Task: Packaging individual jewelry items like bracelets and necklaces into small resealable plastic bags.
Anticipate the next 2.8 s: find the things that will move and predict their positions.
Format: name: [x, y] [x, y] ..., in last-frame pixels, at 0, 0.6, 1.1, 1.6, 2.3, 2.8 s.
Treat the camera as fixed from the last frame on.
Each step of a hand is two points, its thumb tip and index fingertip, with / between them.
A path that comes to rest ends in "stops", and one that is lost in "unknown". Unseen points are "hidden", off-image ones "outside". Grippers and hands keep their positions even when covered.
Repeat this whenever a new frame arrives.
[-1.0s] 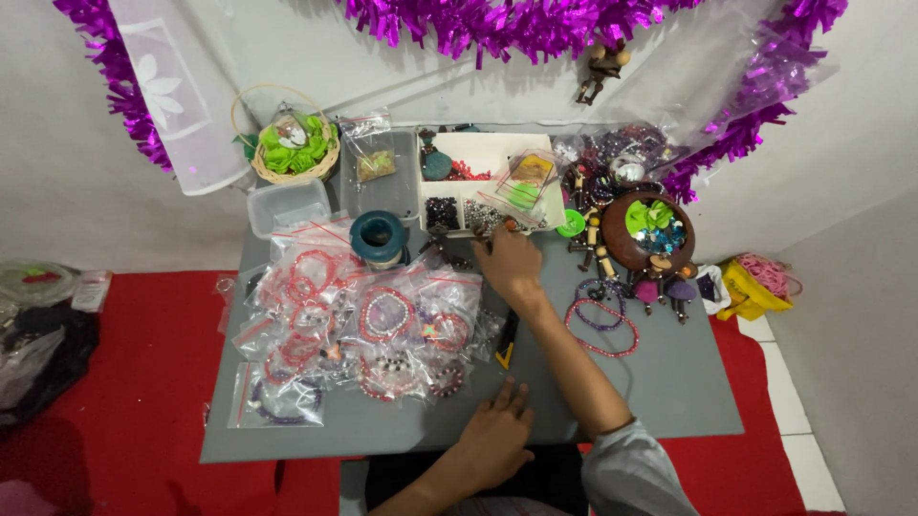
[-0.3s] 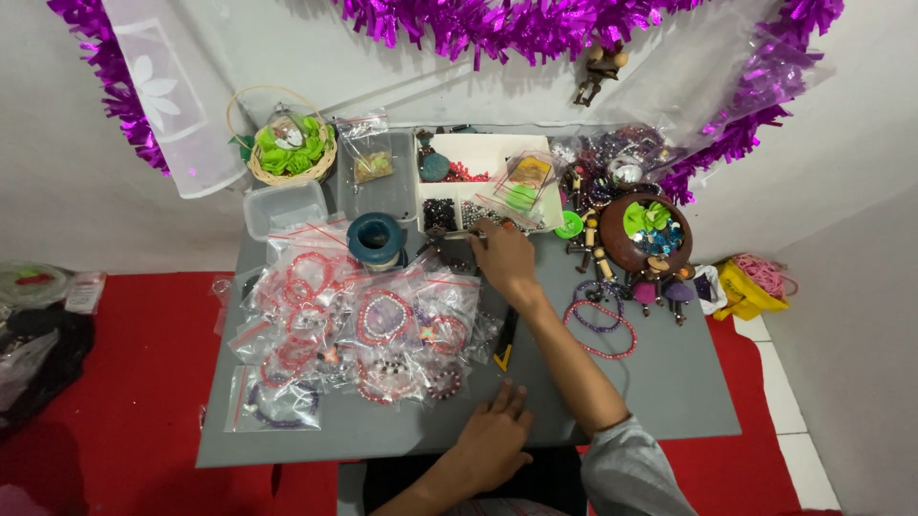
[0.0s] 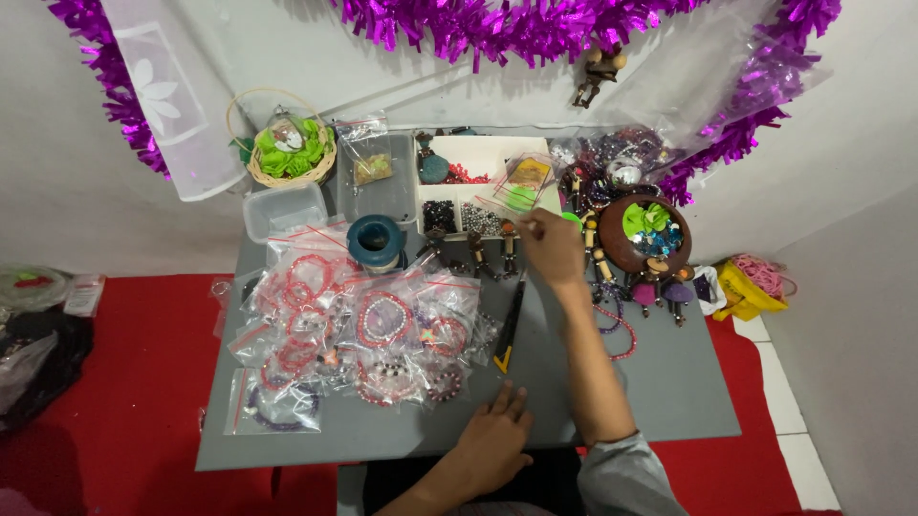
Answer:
black and yellow utility knife: [509, 328] [509, 328] [509, 328] [510, 326] [532, 332] [530, 322]
left hand: [527, 463]/[527, 418] [527, 464]/[528, 417] [528, 465]/[528, 418] [527, 464]/[528, 418] [532, 450]/[527, 421] [525, 367]/[524, 394]
right hand: [519, 223]/[518, 221] [510, 246]/[525, 263] [512, 258]/[543, 271] [516, 268]/[537, 280] [534, 306]/[543, 319] [533, 288]/[514, 288]

